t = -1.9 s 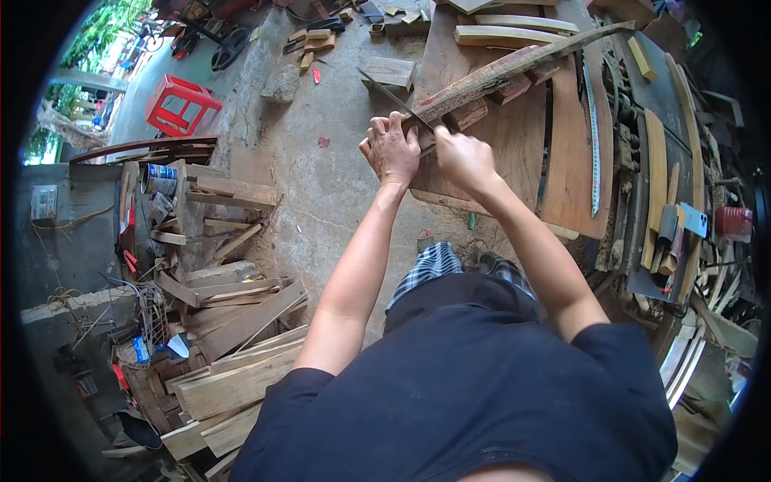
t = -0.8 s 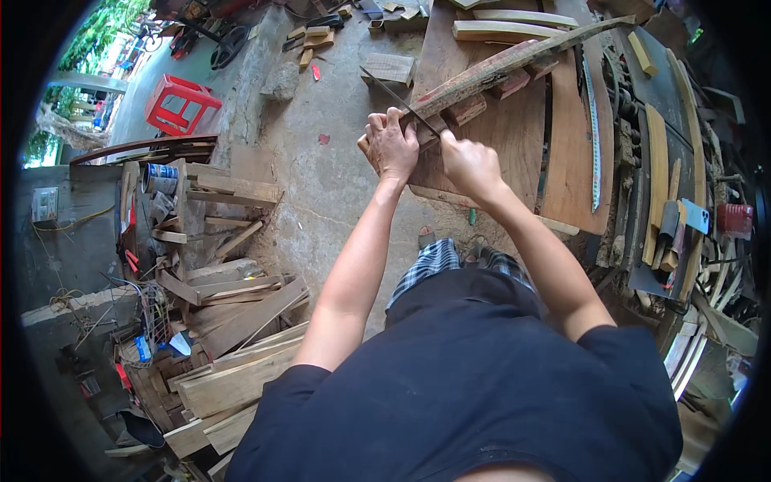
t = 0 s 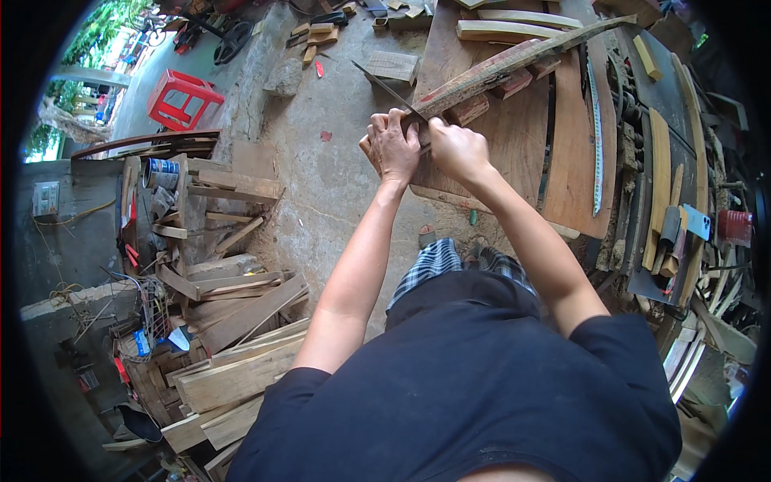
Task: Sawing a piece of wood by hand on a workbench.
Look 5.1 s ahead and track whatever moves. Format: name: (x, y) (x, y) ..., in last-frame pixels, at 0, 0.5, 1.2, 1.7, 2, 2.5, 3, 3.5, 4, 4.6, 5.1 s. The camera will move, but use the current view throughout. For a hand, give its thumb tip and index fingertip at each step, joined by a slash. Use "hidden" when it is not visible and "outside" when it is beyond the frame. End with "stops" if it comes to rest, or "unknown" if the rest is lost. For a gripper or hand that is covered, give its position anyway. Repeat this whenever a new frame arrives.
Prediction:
hand saw with dark blade: (394, 94) (389, 89) (396, 92) (401, 106) (395, 93) (406, 111) (396, 94) (397, 96) (407, 111) (400, 91) (406, 107)
right hand: (442, 142)/(444, 140) (433, 135)/(435, 132) (443, 144)/(443, 140) (448, 156)/(448, 152) (442, 145)/(444, 140) (452, 161)/(453, 157) (448, 148)/(449, 145) (445, 150)/(446, 147) (451, 157)/(452, 154) (445, 142)/(446, 138) (454, 153)/(455, 149)

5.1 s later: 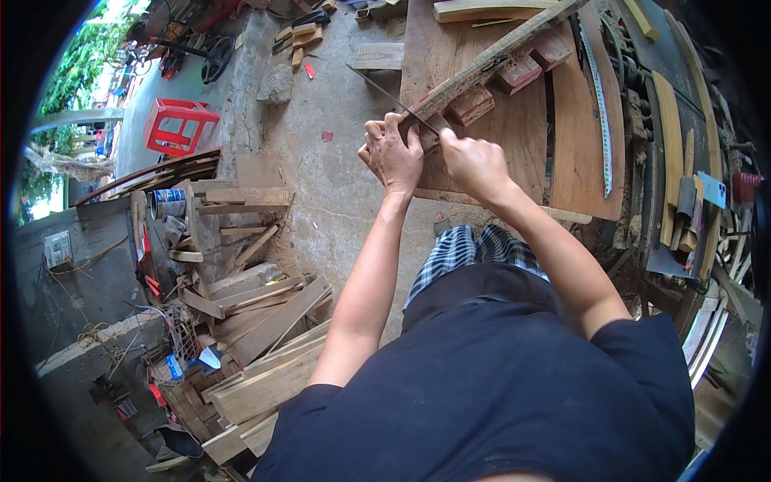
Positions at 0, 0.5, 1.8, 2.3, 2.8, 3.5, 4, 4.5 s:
hand saw with dark blade: (396, 102) (400, 103) (387, 88) (396, 101) (400, 103) (397, 104) (399, 99) (386, 87)
right hand: (454, 145)/(454, 140) (457, 148)/(459, 144) (444, 132)/(445, 128) (453, 145)/(453, 140) (455, 148)/(457, 143) (452, 144)/(453, 140) (454, 144)/(456, 140) (440, 130)/(442, 128)

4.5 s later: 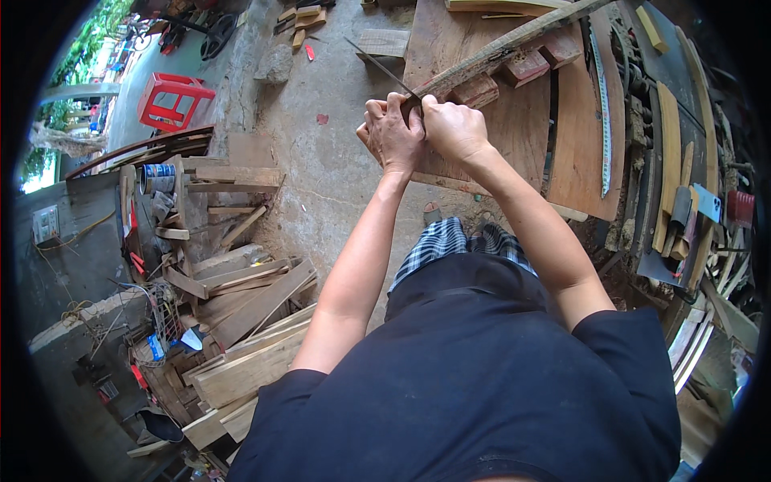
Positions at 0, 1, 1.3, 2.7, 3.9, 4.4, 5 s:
hand saw with dark blade: (387, 72) (401, 93) (391, 82) (393, 80) (394, 79) (386, 72) (404, 93)
right hand: (438, 118)/(440, 116) (453, 140)/(455, 136) (444, 127)/(446, 123) (447, 127)/(449, 123) (446, 126)/(451, 123) (437, 118)/(439, 114) (455, 139)/(457, 136)

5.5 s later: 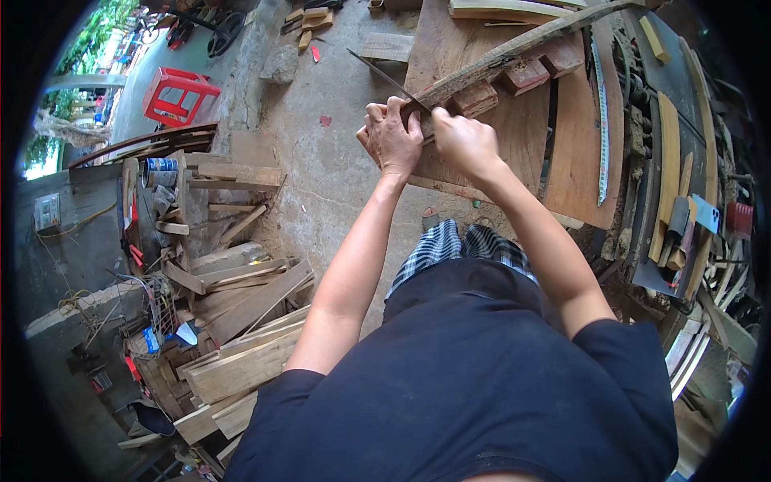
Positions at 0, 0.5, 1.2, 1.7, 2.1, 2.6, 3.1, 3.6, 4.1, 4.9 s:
hand saw with dark blade: (393, 83) (390, 80) (391, 78) (389, 82) (390, 83) (405, 102) (403, 96) (391, 79) (387, 77) (386, 87)
right hand: (447, 132)/(449, 129) (443, 130)/(444, 127) (437, 127)/(439, 124) (440, 132)/(442, 129) (442, 133)/(443, 128) (454, 146)/(456, 142) (453, 145)/(455, 141) (440, 126)/(441, 122) (435, 125)/(436, 120) (437, 136)/(440, 132)

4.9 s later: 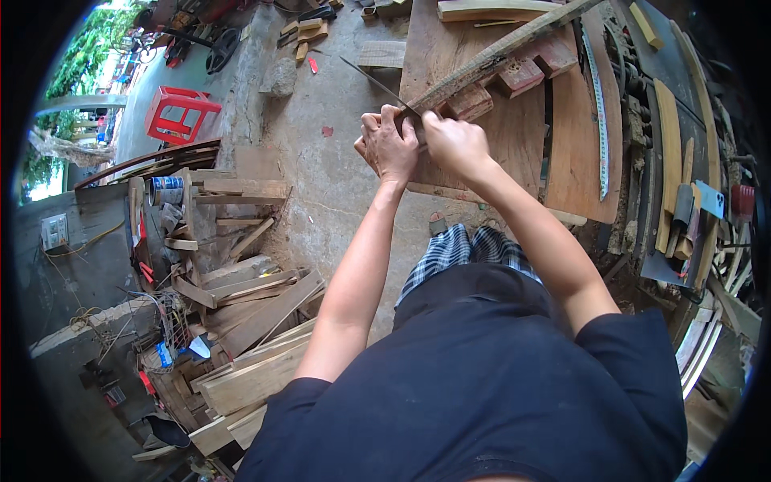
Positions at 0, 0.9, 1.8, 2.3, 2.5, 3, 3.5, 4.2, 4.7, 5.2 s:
hand saw with dark blade: (384, 89) (402, 101) (402, 96) (390, 82) (394, 94) (404, 102) (398, 91) (399, 98) (398, 92) (383, 76)
right hand: (438, 136)/(441, 132) (453, 145)/(454, 139) (455, 144)/(456, 140) (443, 130)/(444, 125) (447, 138)/(448, 134) (452, 146)/(455, 141) (449, 139)/(450, 135) (447, 140)/(448, 135) (448, 137)/(450, 133) (433, 121)/(435, 117)

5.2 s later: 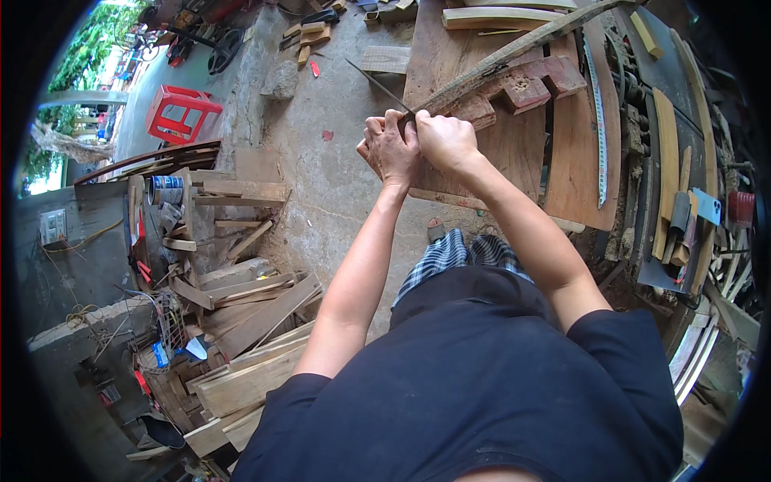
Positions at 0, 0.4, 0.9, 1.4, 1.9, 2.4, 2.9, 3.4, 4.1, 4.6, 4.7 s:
hand saw with dark blade: (384, 89) (385, 90) (388, 97) (399, 109) (393, 96) (386, 89) (394, 106) (398, 107) (397, 108) (401, 108) (393, 100)
right hand: (433, 134)/(434, 130) (432, 134)/(434, 131) (437, 142)/(439, 138) (444, 150)/(446, 147) (440, 143)/(443, 141) (428, 132)/(431, 129) (443, 147)/(443, 144) (448, 154)/(450, 151) (445, 151)/(447, 147) (448, 152)/(450, 148) (444, 146)/(446, 142)

